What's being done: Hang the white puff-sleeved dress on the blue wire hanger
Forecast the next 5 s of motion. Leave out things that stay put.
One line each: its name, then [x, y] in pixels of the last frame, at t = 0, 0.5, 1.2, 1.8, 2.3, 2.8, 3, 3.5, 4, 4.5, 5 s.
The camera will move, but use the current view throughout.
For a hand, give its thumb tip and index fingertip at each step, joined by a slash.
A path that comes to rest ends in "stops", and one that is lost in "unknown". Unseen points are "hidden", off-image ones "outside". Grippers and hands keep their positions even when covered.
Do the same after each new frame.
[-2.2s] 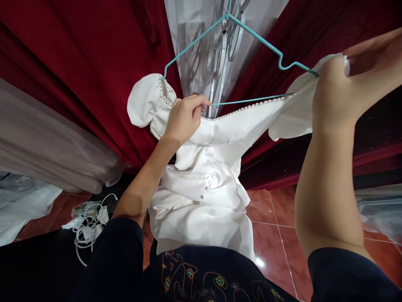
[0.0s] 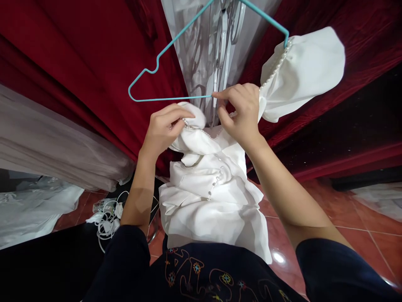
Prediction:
blue wire hanger: [210, 96] [212, 100] [213, 96] [214, 93] [221, 95] [220, 95] [222, 96] [224, 96] [229, 95] [227, 96] [214, 99]
left hand: [179, 119]/[191, 119] [196, 104]/[204, 102] [187, 103]/[200, 97] [182, 101]/[194, 96] [192, 105]/[207, 98] [158, 119]/[153, 108] [120, 99]/[122, 104] [185, 65]/[172, 44] [206, 99]/[220, 102] [201, 101]/[217, 102] [203, 102]/[214, 105]
right hand: [219, 103]/[213, 100] [222, 104]/[219, 101] [237, 99]/[226, 88] unknown

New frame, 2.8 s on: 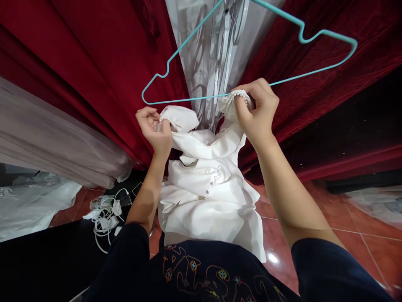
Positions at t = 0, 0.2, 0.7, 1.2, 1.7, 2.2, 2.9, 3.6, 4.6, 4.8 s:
blue wire hanger: [220, 96] [221, 97] [223, 97] [229, 96] [226, 97] [214, 99] [207, 96] [207, 96] [211, 95] [216, 96]
left hand: [158, 118]/[154, 106] [120, 97]/[123, 102] [186, 65]/[174, 44] [207, 99]/[220, 102] [201, 101]/[216, 103] [203, 102]/[214, 105] [172, 79]/[164, 63] [163, 113]/[170, 113] [187, 101]/[192, 102] [185, 101]/[192, 101]
right hand: [237, 95]/[232, 98] [238, 96]/[232, 98] [236, 96]/[229, 98] [247, 104]/[238, 95] [336, 27]/[334, 24] [217, 109]/[214, 100] [213, 108]/[208, 97] [220, 106]/[210, 98] [311, 32]/[298, 39] [328, 44]/[299, 46]

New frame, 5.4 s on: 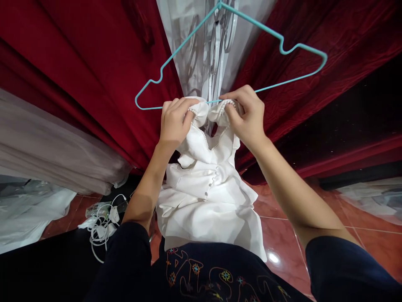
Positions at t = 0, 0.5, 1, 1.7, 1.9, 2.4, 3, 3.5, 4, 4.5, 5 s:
blue wire hanger: [214, 102] [219, 98] [214, 100] [221, 96] [219, 97] [212, 99] [203, 100] [209, 98] [207, 99] [214, 96] [212, 97]
left hand: [193, 106]/[199, 104] [150, 120]/[148, 112] [152, 56]/[140, 52] [194, 103]/[210, 102] [192, 104]/[207, 103] [191, 104]/[205, 103] [178, 92]/[191, 89] [123, 64]/[129, 73] [184, 121]/[193, 117] [191, 102]/[198, 102] [189, 101]/[190, 102]
right hand: [229, 102]/[222, 97] [232, 101]/[223, 97] [227, 103]/[218, 100] [271, 98]/[279, 81] [332, 64]/[351, 39] [301, 30]/[293, 15] [215, 113]/[204, 102] [222, 108]/[211, 100] [217, 108]/[209, 100] [259, 80]/[265, 51] unknown

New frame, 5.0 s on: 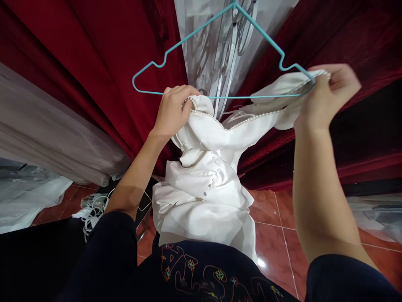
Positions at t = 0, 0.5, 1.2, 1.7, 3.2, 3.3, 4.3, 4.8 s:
blue wire hanger: [221, 97] [222, 95] [228, 98] [227, 100] [221, 100] [229, 95] [230, 99] [229, 100]
left hand: [197, 99]/[198, 100] [200, 99]/[203, 101] [134, 86]/[120, 87] [143, 87]/[145, 76] [212, 99]/[225, 86] [212, 107]/[231, 99] [199, 108]/[223, 104] [199, 108]/[222, 104]

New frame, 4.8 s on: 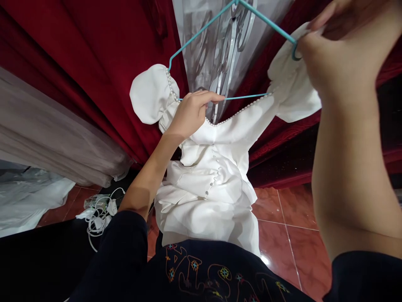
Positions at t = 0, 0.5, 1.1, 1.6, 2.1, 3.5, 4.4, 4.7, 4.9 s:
blue wire hanger: [230, 98] [228, 98] [211, 101] [215, 99] [211, 98] [224, 93] [226, 99] stops
left hand: [199, 107]/[223, 102] [201, 104]/[222, 104] [173, 71]/[182, 64] [139, 87]/[144, 86] [184, 107]/[198, 98] [185, 106]/[198, 103] [141, 69]/[134, 78] [170, 71]/[177, 69] [173, 91]/[179, 45]
right hand: [305, 47]/[314, 35] [255, 92]/[267, 51] [219, 109]/[212, 102] [227, 107]/[219, 101] [222, 108]/[213, 101] [272, 105]/[266, 87] [238, 103]/[230, 101] stops

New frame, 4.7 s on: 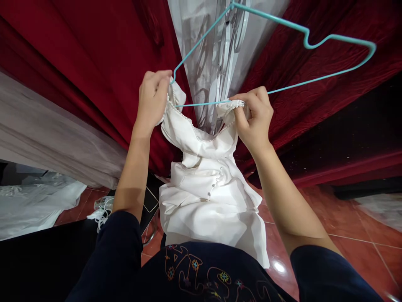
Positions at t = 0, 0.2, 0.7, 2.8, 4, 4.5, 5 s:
blue wire hanger: [226, 102] [227, 100] [226, 100] [221, 98] [216, 99] [214, 99] [211, 99]
left hand: [167, 77]/[174, 75] [170, 96]/[172, 54] [164, 83]/[160, 88] [194, 105]/[213, 102] [176, 90]/[166, 54] [138, 87]/[142, 92] [190, 107]/[198, 97]
right hand: [237, 104]/[229, 102] [237, 102]/[230, 101] [235, 103]/[228, 101] [296, 54]/[307, 39] [223, 105]/[218, 102] [223, 105]/[216, 102] [219, 109]/[213, 100]

